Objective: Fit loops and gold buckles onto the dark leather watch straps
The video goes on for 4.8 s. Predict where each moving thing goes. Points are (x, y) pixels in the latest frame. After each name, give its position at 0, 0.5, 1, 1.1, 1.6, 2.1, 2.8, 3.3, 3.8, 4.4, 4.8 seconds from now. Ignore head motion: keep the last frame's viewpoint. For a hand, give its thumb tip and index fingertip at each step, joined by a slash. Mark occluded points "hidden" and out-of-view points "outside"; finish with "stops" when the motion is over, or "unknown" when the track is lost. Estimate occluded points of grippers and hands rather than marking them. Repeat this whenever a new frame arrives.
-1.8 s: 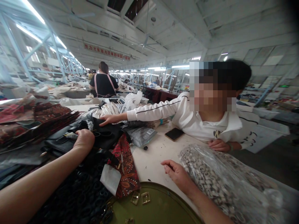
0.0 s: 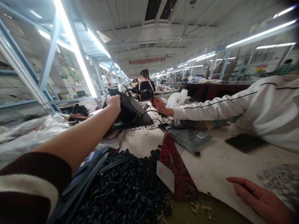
black leather handbag: (130, 112) (126, 118) (120, 126) stops

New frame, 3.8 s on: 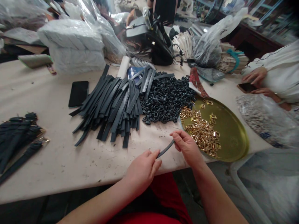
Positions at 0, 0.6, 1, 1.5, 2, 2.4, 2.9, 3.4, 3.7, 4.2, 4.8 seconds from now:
dark leather strap: (158, 156) (154, 160) (153, 160) (147, 170) (152, 173) (150, 168) (150, 170) (150, 176) (153, 182) (160, 168) (163, 153)
small dark leather loop: hidden hidden hidden (172, 138) (170, 156) (172, 156) (170, 158) (171, 167) (170, 174) (170, 161) (171, 149)
left hand: (160, 162)/(162, 154) (165, 146)/(166, 146) (163, 144)/(164, 144) (162, 151)/(164, 154) (162, 165)/(163, 168) (159, 165)/(159, 170) (159, 167)/(158, 171) (157, 177)/(156, 182) (161, 184)/(160, 189) (167, 166)/(164, 153) (170, 151)/(166, 139)
right hand: (173, 134)/(170, 135) (173, 130)/(169, 128) (170, 119)/(169, 117) (173, 140)/(167, 140) (175, 155)/(164, 152) (176, 157)/(172, 156) (174, 157)/(173, 157) (174, 169)/(175, 165) (170, 175)/(169, 168) (169, 164)/(165, 160) (175, 149)/(170, 146)

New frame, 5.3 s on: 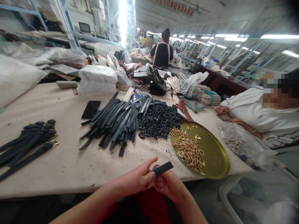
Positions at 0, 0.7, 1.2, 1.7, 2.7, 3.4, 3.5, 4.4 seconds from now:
dark leather strap: (146, 179) (139, 136) (152, 162) (144, 168) (139, 165) (147, 171) (146, 175) (142, 177)
gold buckle: hidden hidden hidden (159, 157) (157, 156) (152, 166) (152, 170) (150, 170)
left hand: (158, 172)/(158, 159) (144, 125)/(146, 130) (164, 151)/(162, 156) (155, 159)/(153, 163) (150, 156)/(150, 162) (157, 169)/(155, 174) (156, 171)/(153, 177) (152, 173)/(151, 178)
right hand: (156, 166)/(156, 172) (180, 142)/(179, 143) (181, 140)/(177, 141) (159, 162)/(159, 164) (158, 156)/(159, 153) (157, 164)/(157, 168) (157, 167)/(155, 170) (157, 168)/(154, 171)

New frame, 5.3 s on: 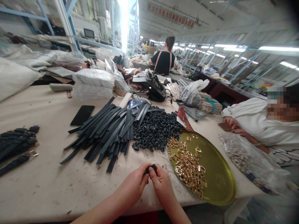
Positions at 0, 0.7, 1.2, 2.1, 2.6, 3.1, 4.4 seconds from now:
dark leather strap: (143, 175) (129, 184) (128, 199) (132, 186) (131, 199) (132, 215) (131, 202)
gold buckle: hidden hidden (135, 191) (143, 181) (147, 193) (156, 200) hidden
small dark leather loop: hidden (154, 165) (147, 189) (146, 184) (144, 206) (148, 205) (143, 196)
left hand: (148, 176)/(152, 167) (136, 186)/(134, 191) (132, 212)/(129, 223) (141, 187)/(140, 179) (140, 209)/(138, 206) outside (137, 203)/(129, 221)
right hand: (150, 169)/(148, 178) (154, 169)/(154, 175) (142, 203)/(145, 203) (148, 182)/(144, 183) (145, 222)/(145, 217) outside/(154, 214) (145, 195)/(142, 195)

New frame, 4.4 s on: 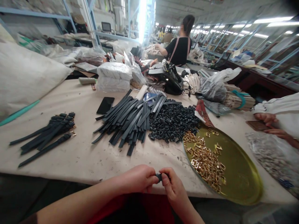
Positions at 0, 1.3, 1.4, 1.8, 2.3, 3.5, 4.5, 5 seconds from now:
dark leather strap: (149, 180) (144, 156) stops
dark leather strap: hidden (154, 196) (153, 188) (136, 190) (142, 178) (155, 194) (149, 179) (140, 185)
small dark leather loop: (159, 177) (159, 158) stops
small dark leather loop: hidden hidden hidden hidden (164, 141) (163, 190) hidden hidden
left hand: (156, 179)/(150, 191) (133, 200)/(132, 201) (131, 186)/(129, 186) (148, 165)/(143, 165) (148, 159)/(148, 158) (152, 206)/(161, 197) (158, 165)/(162, 171) (149, 183)/(149, 192)
right hand: (163, 175)/(160, 175) (181, 189)/(179, 187) (178, 193)/(177, 192) (157, 168)/(157, 171) (164, 144)/(165, 146) (161, 191)/(159, 185) (190, 147)/(189, 146) (164, 177)/(165, 165)

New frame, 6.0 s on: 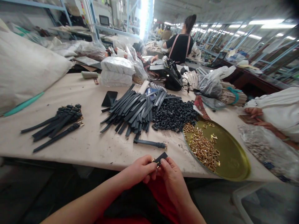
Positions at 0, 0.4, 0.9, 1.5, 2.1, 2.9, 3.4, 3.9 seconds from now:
dark leather strap: (149, 167) (151, 158) (156, 151) (150, 151) (148, 167) (152, 156) (153, 163) (155, 171)
gold buckle: (156, 163) (157, 155) (162, 148) hidden hidden (158, 155) (168, 161) (180, 169)
small dark leather loop: hidden hidden hidden (176, 127) (161, 164) (161, 154) (165, 161) (169, 171)
left hand: (158, 164)/(156, 171) (159, 155)/(157, 161) (165, 151)/(160, 155) (160, 147)/(159, 152) (158, 167)/(156, 174) (159, 156)/(162, 149) unknown
right hand: (162, 159)/(160, 162) (161, 153)/(160, 155) (165, 151)/(166, 155) (175, 129)/(177, 131) (164, 164)/(162, 161) (165, 150)/(162, 154) unknown

